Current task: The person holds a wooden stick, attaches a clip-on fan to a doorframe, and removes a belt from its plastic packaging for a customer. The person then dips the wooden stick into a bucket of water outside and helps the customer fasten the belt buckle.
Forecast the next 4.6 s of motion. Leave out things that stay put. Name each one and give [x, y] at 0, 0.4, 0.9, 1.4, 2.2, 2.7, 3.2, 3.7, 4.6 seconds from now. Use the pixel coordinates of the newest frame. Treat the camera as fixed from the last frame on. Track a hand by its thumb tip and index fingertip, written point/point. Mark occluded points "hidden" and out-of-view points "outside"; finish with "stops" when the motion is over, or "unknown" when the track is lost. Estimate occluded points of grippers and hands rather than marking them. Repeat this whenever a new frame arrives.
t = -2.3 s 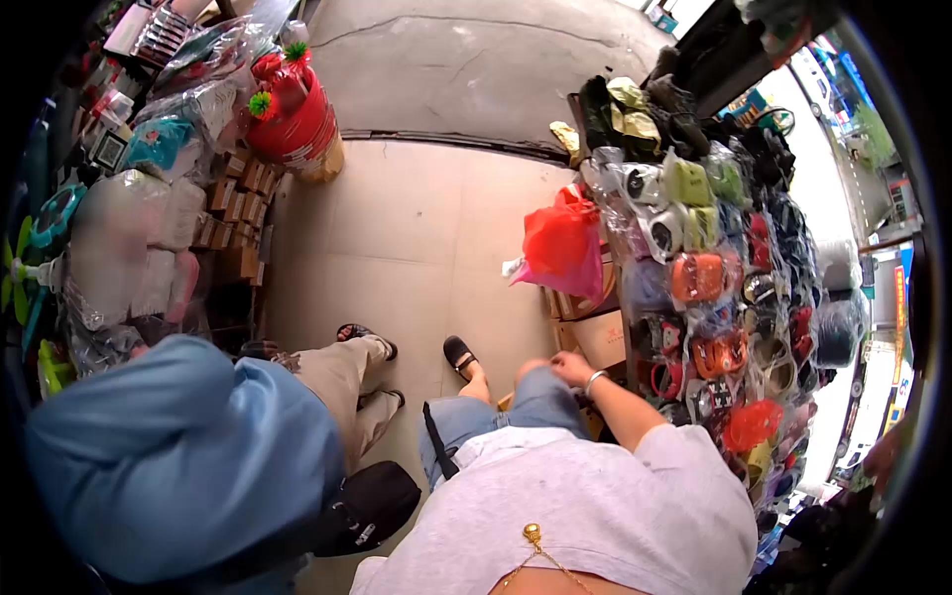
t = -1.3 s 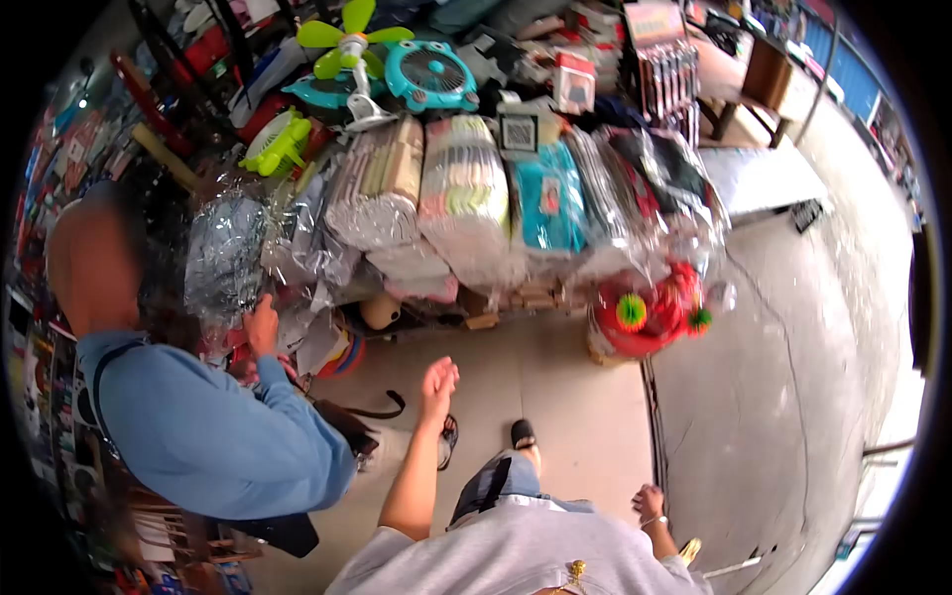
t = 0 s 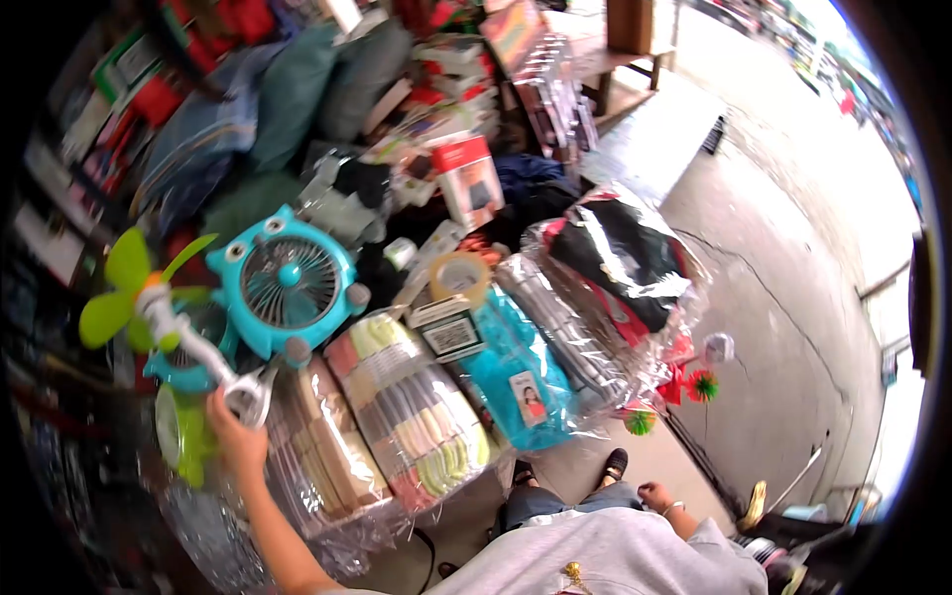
white clip-on fan with green blades: [167, 321] [95, 265] [908, 272] hidden hidden hidden hidden hidden hidden
left hand: [249, 416]/[217, 389] [411, 477]/[325, 487] [884, 422]/[902, 386] [905, 393]/[906, 380] unknown
right hand: [639, 490]/[638, 489] [673, 477]/[669, 472] [885, 431]/[889, 399] unknown

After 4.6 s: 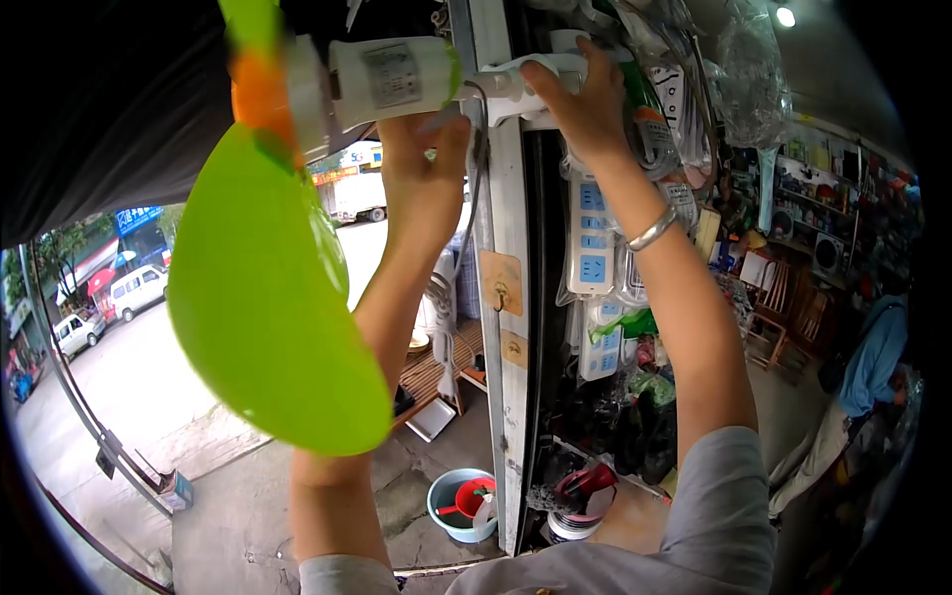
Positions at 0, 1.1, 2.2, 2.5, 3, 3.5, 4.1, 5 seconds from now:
dark brown leather belt: hidden [826, 487] [826, 487] [826, 487] [826, 487] hidden hidden [871, 376]
clear plastic packaging sleeve: hidden hidden hidden hidden hidden hidden [901, 386] [853, 362]
left hand: [465, 128]/[427, 100] [531, 573]/[525, 570] [674, 555]/[672, 560] [775, 489]/[773, 489] [849, 473]/[849, 471] [888, 417]/[889, 413] [901, 386]/[903, 386] [846, 362]/[855, 361]
right hand: [527, 80]/[586, 49] outside unknown

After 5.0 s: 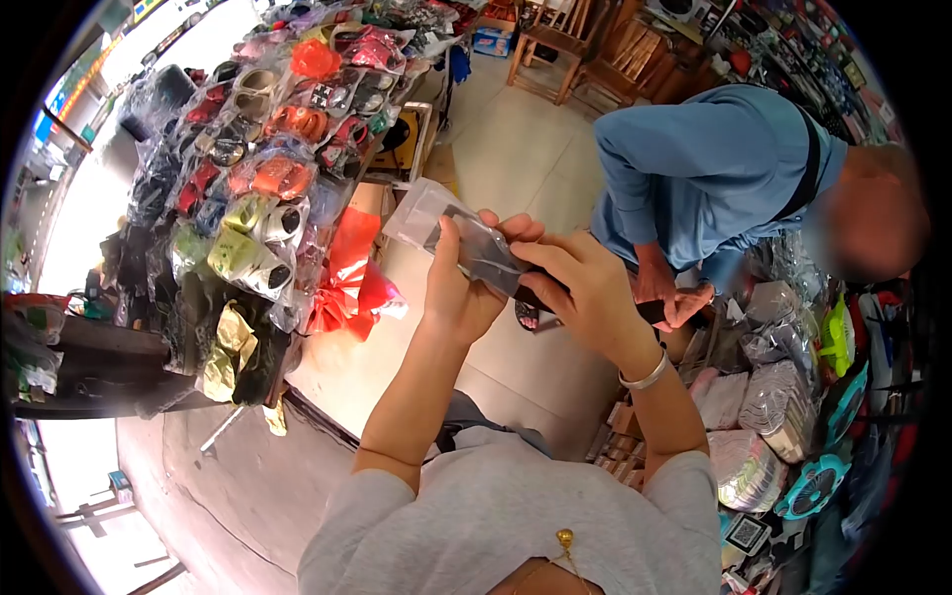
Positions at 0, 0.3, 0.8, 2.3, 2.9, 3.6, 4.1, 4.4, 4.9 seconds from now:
dark brown leather belt: [573, 302] [560, 318] [581, 345] [590, 356] [595, 351] [600, 360] [593, 368] [584, 379] [592, 384]
clear plastic packaging sleeve: [454, 235] [459, 261] [500, 299] [492, 304] [497, 298] [507, 296] [498, 294] [506, 290] [535, 290]
left hand: [441, 219]/[492, 221] [446, 242]/[493, 245] [499, 273]/[540, 291] [504, 289]/[533, 298] [508, 282]/[533, 290] [517, 281]/[543, 292] [510, 282]/[538, 296] [509, 278]/[539, 289] [511, 265]/[528, 273]
right hand: [531, 278]/[529, 251] [536, 299]/[533, 284] [566, 330]/[570, 323] [558, 306]/[562, 304] [566, 332]/[560, 325] [575, 328]/[564, 318] [563, 332]/[564, 331] [551, 343]/[558, 336] [547, 360]/[564, 366]

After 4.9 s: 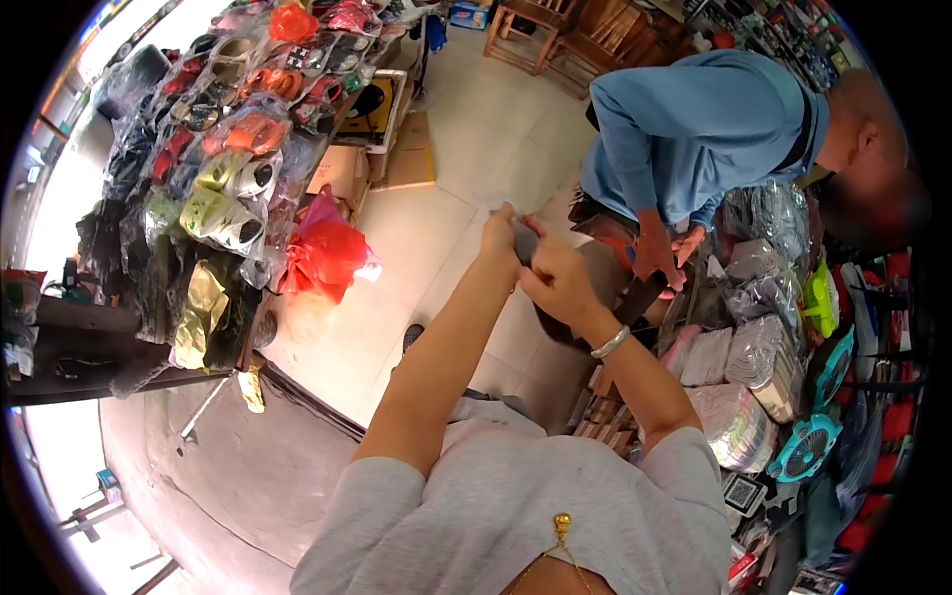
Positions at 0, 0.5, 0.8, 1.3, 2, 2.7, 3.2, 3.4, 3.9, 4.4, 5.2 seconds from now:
dark brown leather belt: [573, 333] [561, 319] [519, 316] [706, 292] [558, 189] stops
clear plastic packaging sleeve: [510, 223] [464, 195] [448, 199] [362, 230] [327, 312] [485, 290] [297, 418] [262, 491] [197, 522] [170, 551] [128, 519]
left hand: [485, 199]/[502, 209] [452, 176]/[485, 174] [401, 163]/[424, 159] [328, 216]/[343, 207] [324, 295]/[335, 294] [479, 265]/[488, 254] [277, 424]/[272, 417] [253, 498]/[250, 495] [204, 538]/[200, 532] [181, 564]/[182, 562] [133, 531]/[135, 531]
right hand: [525, 282]/[544, 288] [549, 292]/[562, 276] [566, 323]/[579, 327] [762, 315]/[750, 316] [729, 336]/[712, 336] [493, 418]/[485, 414] [468, 467]/[465, 462] [454, 482]/[453, 478] [374, 524]/[377, 522] [276, 504]/[282, 500] [134, 473]/[137, 472]

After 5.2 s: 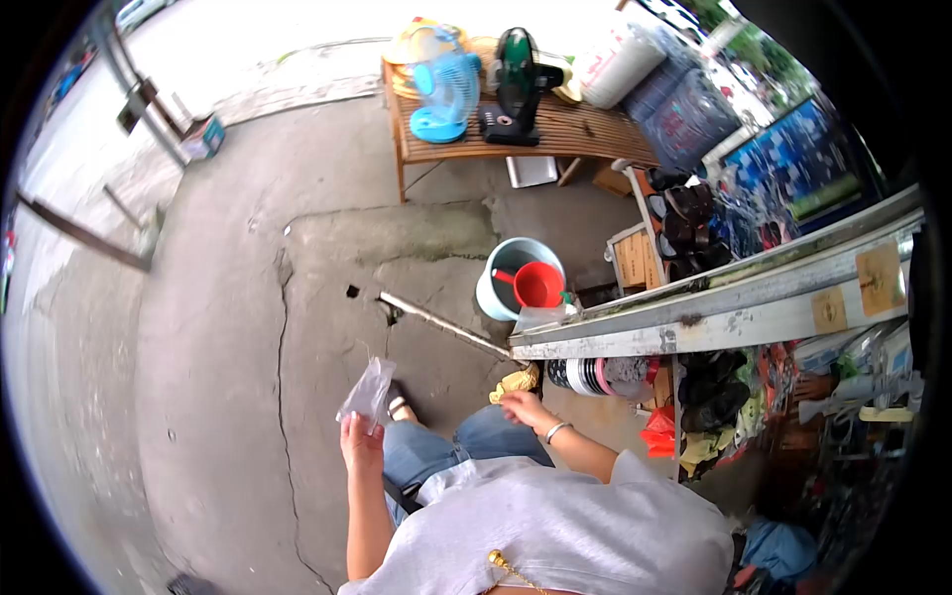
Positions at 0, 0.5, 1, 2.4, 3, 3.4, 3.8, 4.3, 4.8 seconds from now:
clear plastic packaging sleeve: [367, 393] [482, 198] [477, 193] [532, 589] outside outside outside [707, 589] outside
left hand: [355, 417]/[355, 417] [463, 216]/[462, 216] [488, 190]/[491, 194] [540, 582]/[537, 579] outside outside outside/[692, 594] [715, 583]/[714, 581] [712, 590]/[711, 588]
right hand: [502, 400]/[500, 401] [486, 206]/[478, 213] [483, 199]/[484, 206] outside/[522, 592] outside outside outside outside outside/[708, 591]

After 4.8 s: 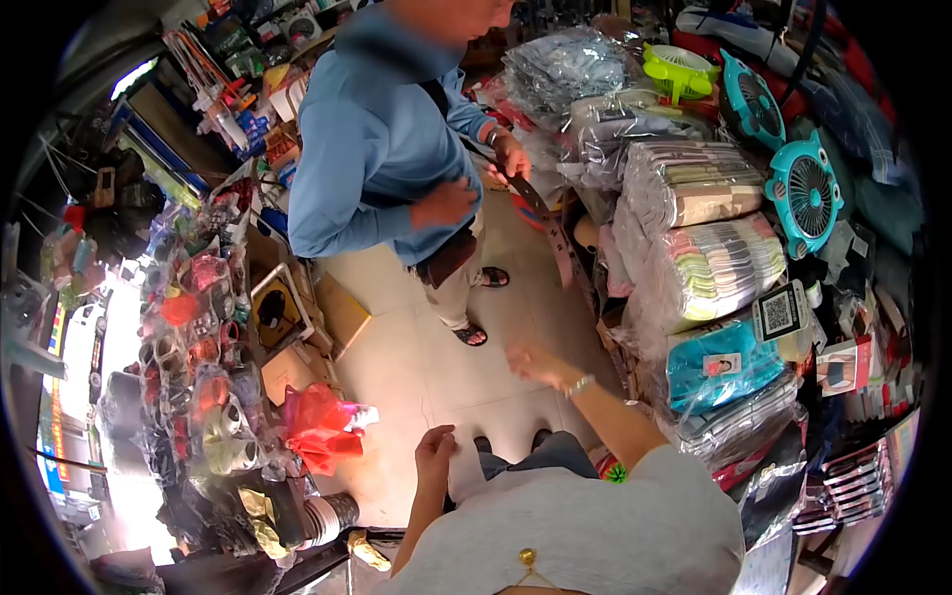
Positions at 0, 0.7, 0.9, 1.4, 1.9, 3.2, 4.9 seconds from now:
clear plastic packaging sleeve: [464, 466] [493, 456] [489, 462] [479, 479] [477, 474] [483, 468] hidden
left hand: [449, 436]/[450, 430] [488, 430]/[489, 422] [482, 437]/[484, 428] [462, 454]/[463, 446] [461, 451]/[462, 442] [471, 443]/[473, 435] unknown
right hand: [512, 365]/[505, 351] [563, 434]/[564, 431] [554, 429]/[551, 424] [551, 247]/[548, 225] [564, 412]/[563, 412] [649, 402]/[632, 428] [567, 430]/[569, 435]

